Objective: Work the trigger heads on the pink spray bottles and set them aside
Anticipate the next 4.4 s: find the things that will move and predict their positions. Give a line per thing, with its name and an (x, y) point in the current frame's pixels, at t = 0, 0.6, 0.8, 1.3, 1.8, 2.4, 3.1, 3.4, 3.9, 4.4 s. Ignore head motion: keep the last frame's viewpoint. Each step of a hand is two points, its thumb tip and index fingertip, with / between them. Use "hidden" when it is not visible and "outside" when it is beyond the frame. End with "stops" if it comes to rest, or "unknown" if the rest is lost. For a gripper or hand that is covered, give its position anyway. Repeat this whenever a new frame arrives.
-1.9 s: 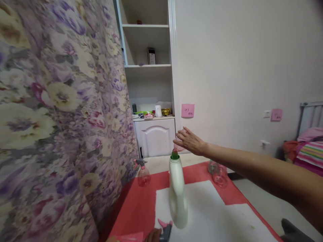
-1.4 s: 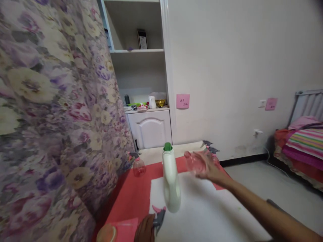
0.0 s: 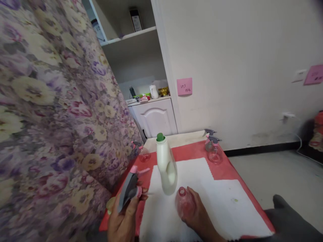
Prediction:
gray and pink trigger spray head: (130, 188) (160, 177) (170, 178) (180, 185) (180, 185) (181, 185) (181, 184) (181, 188) stops
left hand: (137, 196)/(137, 187) (164, 186)/(165, 178) (173, 186)/(173, 177) (183, 190)/(183, 182) (185, 191)/(182, 186) (183, 192)/(184, 181) (186, 188)/(183, 186) (184, 198)/(182, 187) (184, 199)/(179, 185) (183, 199)/(177, 185)
right hand: (184, 207)/(188, 189) (184, 213)/(188, 188) (184, 214)/(189, 188) (184, 214)/(188, 189) (185, 216)/(188, 189) (180, 218)/(185, 188) (185, 204)/(186, 188) (185, 198)/(179, 187) stops

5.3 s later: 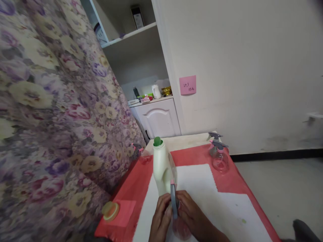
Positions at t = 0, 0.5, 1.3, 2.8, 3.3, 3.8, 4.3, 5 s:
gray and pink trigger spray head: (174, 200) (174, 197) (175, 195) stops
left hand: (170, 208)/(174, 197) (175, 197)/(176, 203) (176, 196)/(177, 201) (179, 196)/(175, 204) (179, 197)/(178, 201) stops
right hand: (178, 211)/(170, 203) (177, 209)/(171, 200) (179, 210)/(174, 202) (178, 204)/(178, 202) (177, 203)/(177, 201) (177, 204)/(179, 201) (178, 205)/(177, 200) (180, 206)/(178, 202)

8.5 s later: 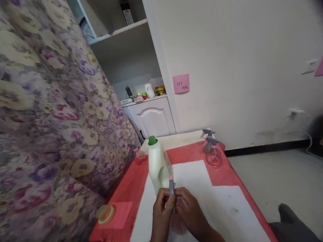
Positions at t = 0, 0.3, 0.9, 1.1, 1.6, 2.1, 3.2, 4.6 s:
left hand: (175, 195)/(174, 200) (175, 194)/(175, 199) (174, 194)/(174, 200) (174, 194)/(174, 199) (175, 194)/(174, 201) (175, 194)/(173, 199) (175, 193)/(174, 199) (176, 226)/(171, 205)
right hand: (175, 204)/(172, 199) (173, 205)/(172, 198) (173, 202)/(173, 199) (173, 203)/(172, 198) (175, 203)/(173, 199) (174, 203)/(173, 200) (174, 202)/(173, 198) (189, 227)/(186, 209)

